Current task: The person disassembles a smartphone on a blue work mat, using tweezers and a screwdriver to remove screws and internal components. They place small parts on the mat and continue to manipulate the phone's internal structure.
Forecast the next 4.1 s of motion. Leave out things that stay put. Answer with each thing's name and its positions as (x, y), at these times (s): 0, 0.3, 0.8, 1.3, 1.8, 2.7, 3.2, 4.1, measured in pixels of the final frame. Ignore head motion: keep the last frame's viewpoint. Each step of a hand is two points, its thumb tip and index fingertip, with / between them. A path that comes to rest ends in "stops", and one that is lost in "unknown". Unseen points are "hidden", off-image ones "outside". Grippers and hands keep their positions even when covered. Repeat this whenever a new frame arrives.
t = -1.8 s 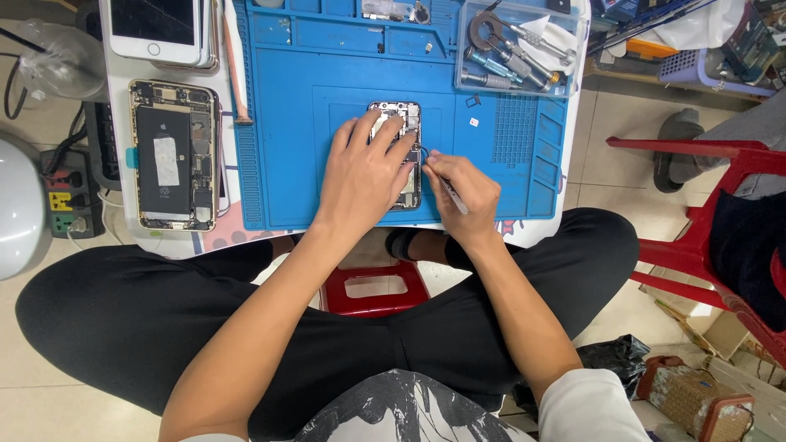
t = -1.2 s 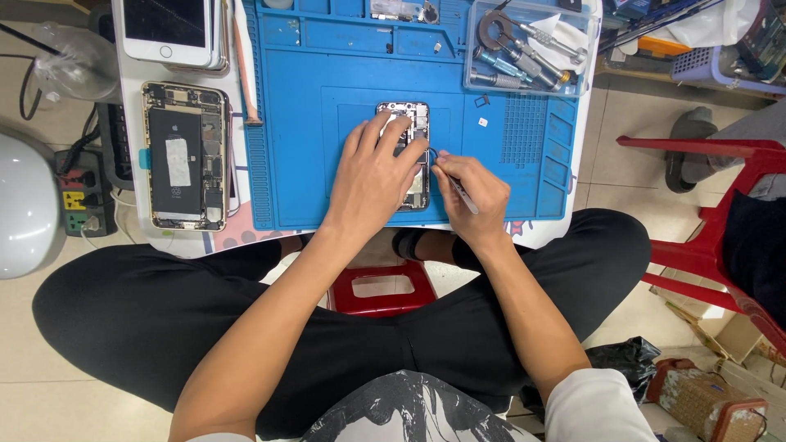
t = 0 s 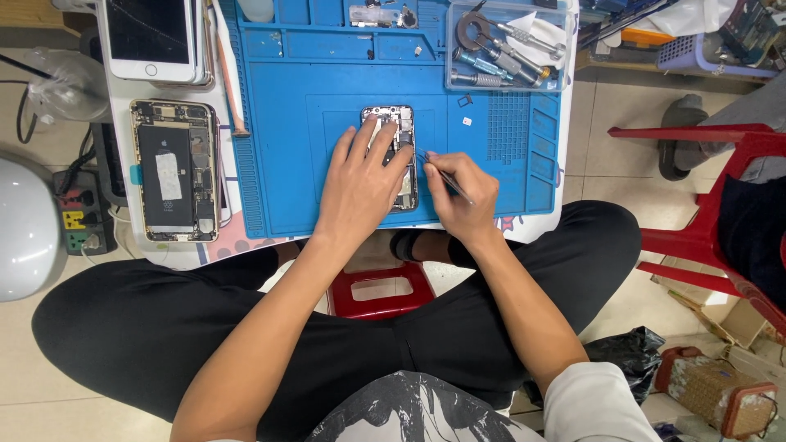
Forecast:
metal tweezers: (450, 182) (494, 162) (492, 152) (502, 135) stops
silver precision screwdriver: (508, 64) (508, 64) (508, 64) (508, 64) (508, 62) (476, 139) (458, 148) (454, 149)
right hand: (426, 162)/(428, 165) (476, 139)/(476, 141) (507, 150)/(492, 140) (528, 60)/(529, 59) (526, 73)/(528, 71) (449, 139)/(457, 134) (431, 142)/(434, 143) (428, 144)/(429, 145)

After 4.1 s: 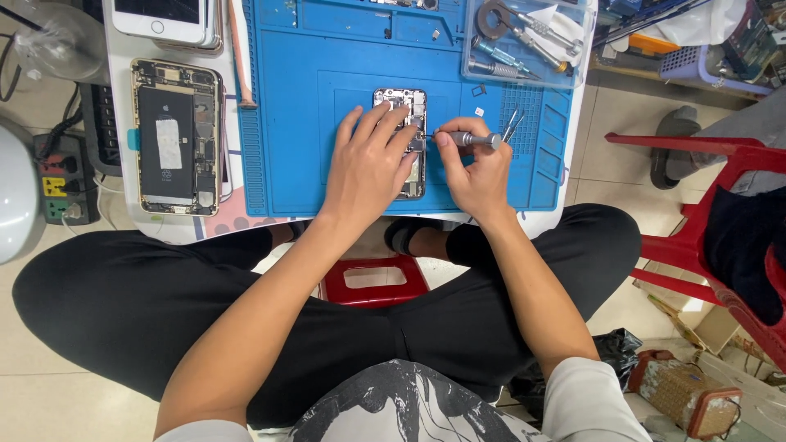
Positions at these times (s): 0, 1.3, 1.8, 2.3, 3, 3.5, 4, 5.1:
silver precision screwdriver: (468, 139) (486, 130) (491, 130) (495, 132) (493, 133) (494, 129) (499, 123) (511, 133)
left hand: (411, 155)/(413, 132) (417, 139)/(412, 136) (414, 141)/(413, 138) (414, 143)/(417, 140) (407, 126)/(407, 123) (402, 115)/(409, 107) (394, 120)/(406, 107) (402, 163)/(408, 157)
right hand: (442, 132)/(443, 132) (455, 126)/(452, 125) (456, 127)/(456, 123) (458, 128)/(459, 127) (459, 124)/(458, 122) (463, 119)/(458, 121) (461, 120)/(460, 127) (479, 131)/(488, 151)

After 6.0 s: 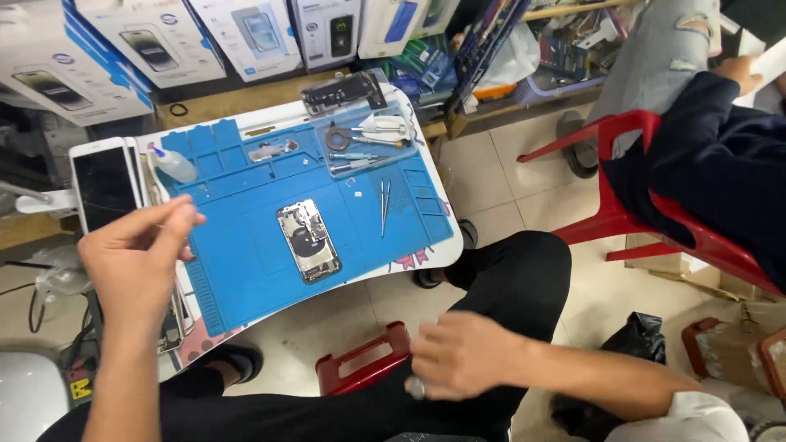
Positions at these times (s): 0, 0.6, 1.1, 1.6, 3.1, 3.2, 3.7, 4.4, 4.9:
silver precision screwdriver: (416, 387) (369, 181) (360, 185) (325, 184) (343, 173) (352, 170) (329, 178) (320, 190) (320, 192)
left hand: (195, 210)/(187, 192) (309, 243)/(313, 235) (285, 217)/(289, 209) (300, 217)/(300, 211) (301, 219)/(299, 214) (290, 220)/(288, 211) (275, 209)/(274, 201) stops
right hand: (411, 380)/(431, 369) (348, 186)/(358, 195) (340, 191)/(338, 190) (312, 197)/(326, 199) (324, 176)/(325, 180) (337, 167)/(336, 174) (304, 187)/(318, 174) (296, 196)/(307, 192) (296, 200)/(308, 195)

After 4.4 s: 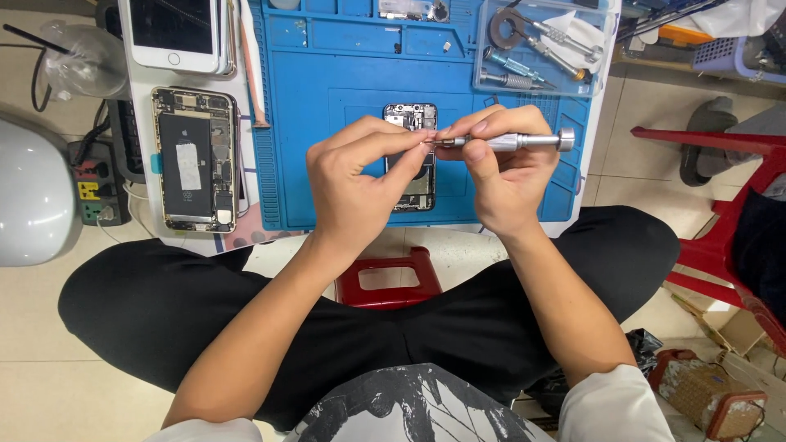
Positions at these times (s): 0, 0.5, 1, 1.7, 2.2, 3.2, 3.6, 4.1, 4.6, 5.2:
silver precision screwdriver: (508, 142) (507, 146) (499, 136) (501, 136) (495, 135) (501, 132) (486, 146) (480, 150) (475, 155) (472, 163)
left hand: (424, 139)/(432, 132) (423, 142)/(432, 134) (421, 138)/(428, 131) (424, 142)/(431, 140) (421, 142)/(428, 135) (429, 178)/(427, 137) (428, 163)/(424, 141) stops
right hand: (472, 138)/(481, 132) (468, 143)/(479, 136) (461, 130)/(472, 127) (459, 135)/(469, 129) (455, 134)/(464, 128) (470, 128)/(477, 123) (458, 145)/(466, 140) (452, 148)/(458, 143) (447, 153)/(447, 148) (443, 158)/(444, 151)

